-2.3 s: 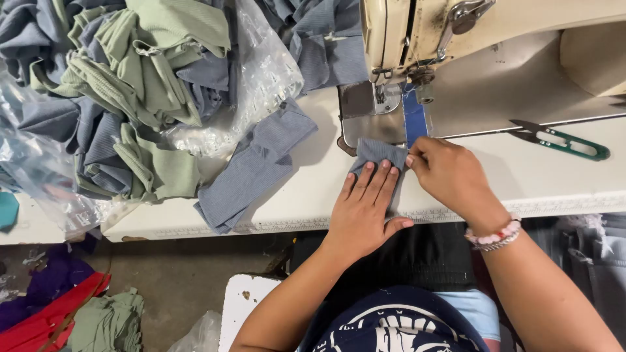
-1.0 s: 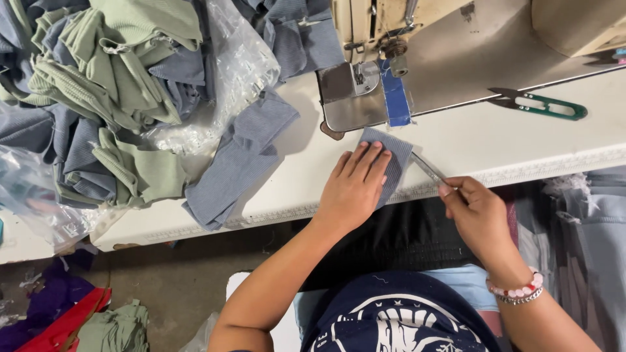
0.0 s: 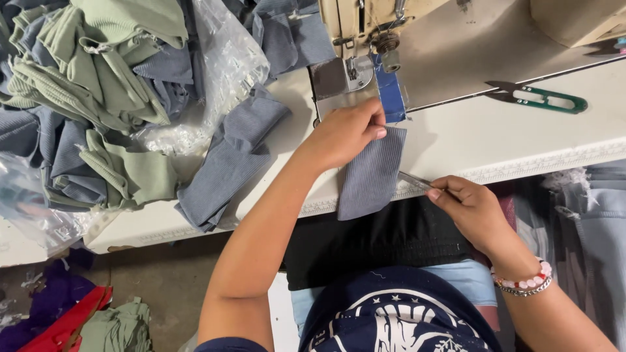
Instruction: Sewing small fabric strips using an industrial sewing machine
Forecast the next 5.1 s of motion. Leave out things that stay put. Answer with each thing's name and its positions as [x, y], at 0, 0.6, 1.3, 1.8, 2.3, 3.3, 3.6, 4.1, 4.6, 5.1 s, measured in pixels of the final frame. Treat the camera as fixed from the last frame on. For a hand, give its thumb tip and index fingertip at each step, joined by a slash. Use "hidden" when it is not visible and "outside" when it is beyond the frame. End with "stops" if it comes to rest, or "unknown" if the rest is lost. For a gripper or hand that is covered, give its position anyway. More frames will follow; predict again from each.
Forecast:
blue-grey ribbed fabric strip: [374, 172] [372, 151] [372, 153] [371, 152] [371, 152] [354, 135] [356, 133] [335, 113] [308, 113] [306, 113]
metal tweezers: [421, 183] [406, 196] [401, 211] [397, 207] [397, 199] [490, 103] [522, 69] stops
left hand: [382, 131]/[377, 128] [391, 149]/[391, 110] [399, 150]/[395, 104] [400, 151]/[395, 106] [401, 152]/[394, 105] [342, 103]/[335, 75] [350, 95]/[333, 78] [281, 110]/[273, 107] [348, 111]/[350, 101] [345, 113]/[344, 93]
right hand: [430, 193]/[427, 194] [410, 201]/[404, 199] [405, 215]/[397, 208] [404, 212]/[403, 203] [415, 200]/[401, 195] [553, 85]/[548, 57] [366, 194]/[365, 175] [376, 175]/[374, 134] [364, 129]/[366, 100] [359, 119]/[358, 90]

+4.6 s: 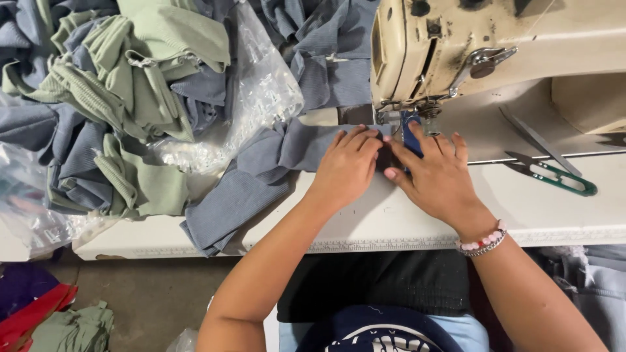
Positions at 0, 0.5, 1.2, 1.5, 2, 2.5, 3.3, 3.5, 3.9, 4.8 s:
blue-grey ribbed fabric strip: [335, 147] [332, 147] [331, 145] [331, 144] [330, 142] [331, 140] [331, 123] [332, 116] [329, 106] [344, 140]
left hand: [374, 152]/[378, 143] [371, 153]/[374, 135] [373, 150]/[374, 131] [376, 154]/[373, 133] [376, 156]/[372, 132] [374, 155]/[373, 131] [371, 134]/[369, 106] [371, 126]/[369, 99] [372, 121]/[371, 94] [380, 208]/[354, 182]
right hand: [387, 172]/[392, 143] [384, 162]/[385, 133] [385, 159]/[386, 129] [385, 163]/[386, 131] [384, 165]/[384, 134] [381, 180]/[382, 154] [377, 164]/[383, 136] [375, 160]/[382, 132] [375, 164]/[381, 132] [390, 180]/[396, 158]

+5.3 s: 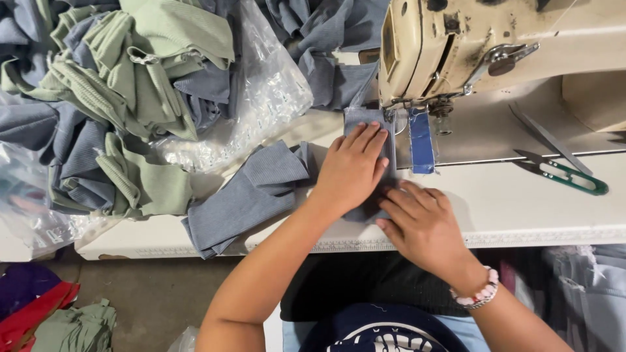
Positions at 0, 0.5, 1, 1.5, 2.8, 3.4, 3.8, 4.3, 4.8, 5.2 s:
blue-grey ribbed fabric strip: [372, 163] [375, 168] [374, 168] [373, 168] [373, 152] [368, 132] [367, 118] [366, 101] [365, 80] [361, 80]
left hand: [384, 159]/[384, 131] [387, 162]/[377, 128] [387, 162]/[377, 129] [387, 161]/[376, 129] [376, 149]/[374, 112] [373, 129]/[371, 90] [371, 113]/[371, 77] [369, 93]/[367, 59] [379, 96]/[375, 68] [375, 128]/[375, 102]
right hand: [375, 219]/[380, 203] [384, 225]/[383, 202] [386, 228]/[386, 204] [385, 228]/[385, 204] [379, 215]/[382, 187] [377, 198]/[382, 169] [380, 190]/[386, 160] [376, 174]/[384, 143] [375, 164]/[385, 135] [380, 161]/[388, 136]

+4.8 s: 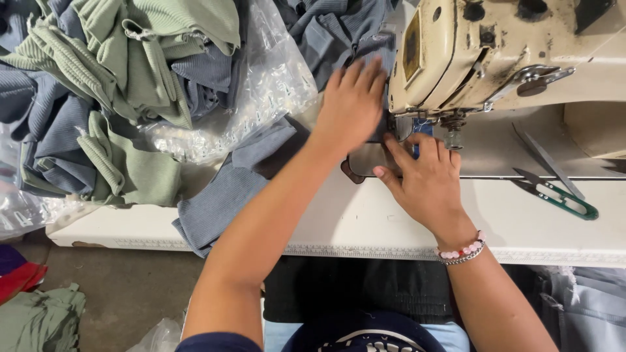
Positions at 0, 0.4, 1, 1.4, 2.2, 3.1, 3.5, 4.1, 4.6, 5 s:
blue-grey ribbed fabric strip: [375, 83] [371, 82] [371, 79] [371, 76] [364, 103] [363, 111] [361, 81] [365, 79] [361, 92] [361, 92]
blue-grey ribbed fabric strip: [262, 146] [262, 146] [262, 146] [262, 146] [262, 146] [262, 146] [262, 146] [262, 146] [282, 143] [316, 170]
left hand: [386, 100]/[385, 71] [379, 132]/[382, 107] [381, 125]/[382, 99] [381, 123]/[381, 97] [376, 152]/[383, 132] [380, 155]/[381, 130] [378, 126]/[377, 99] [373, 111]/[368, 79] [277, 153]/[271, 140] [303, 173]/[296, 150]
right hand: [378, 170]/[390, 141] [382, 167]/[393, 142] [384, 163]/[394, 138] [384, 165]/[395, 137] [383, 185]/[391, 163] [388, 182]/[394, 158] [387, 177]/[393, 149] [383, 180]/[392, 152] [386, 181]/[395, 156] [394, 197]/[400, 176]

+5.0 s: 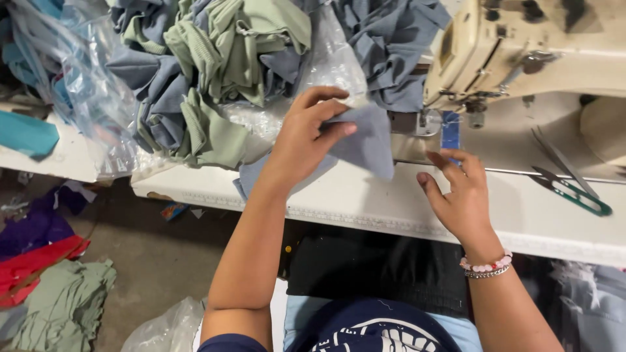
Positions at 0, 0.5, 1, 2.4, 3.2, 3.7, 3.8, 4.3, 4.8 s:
blue-grey ribbed fabric strip: [362, 137] [366, 177] [398, 203] [375, 174] [372, 172] [374, 170] [373, 170] [371, 180] [372, 183]
metal tweezers: [564, 161] [564, 161] [564, 161] [414, 183] hidden hidden hidden [405, 167] [389, 221]
left hand: [356, 129]/[353, 110] [359, 233]/[370, 204] [398, 186]/[401, 160] [389, 171]/[382, 177] [391, 179]/[387, 152] [393, 182]/[391, 153] [392, 182]/[389, 152] [377, 161]/[385, 147] [388, 171]/[392, 147]
right hand: [421, 173]/[428, 155] [532, 176]/[546, 158] [403, 226]/[413, 190] [426, 193]/[430, 188] [401, 158]/[401, 153] [416, 146]/[415, 146] [413, 143]/[414, 144] [406, 176]/[408, 172] [394, 227]/[388, 229]

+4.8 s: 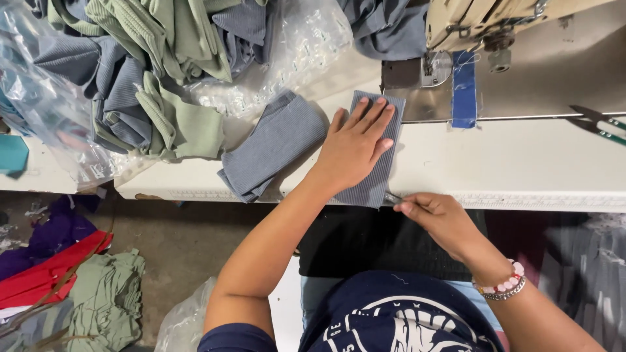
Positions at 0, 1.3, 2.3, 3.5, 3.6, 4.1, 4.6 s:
blue-grey ribbed fabric strip: [374, 152] [367, 121] [396, 147] [375, 117] [377, 116] [371, 103] [373, 101]
metal tweezers: [395, 198] hidden [615, 74] stops
left hand: [389, 139]/[392, 108] [377, 89]/[350, 58] [426, 153]/[431, 144] [415, 115]/[415, 100] [414, 120]/[416, 100] [407, 112]/[422, 82] [408, 87]/[423, 59]
right hand: [402, 203]/[396, 204] [593, 128]/[589, 131] [460, 170]/[478, 159] [435, 108]/[442, 96] [438, 115]/[440, 97] [431, 110]/[432, 85] [431, 109]/[433, 86]

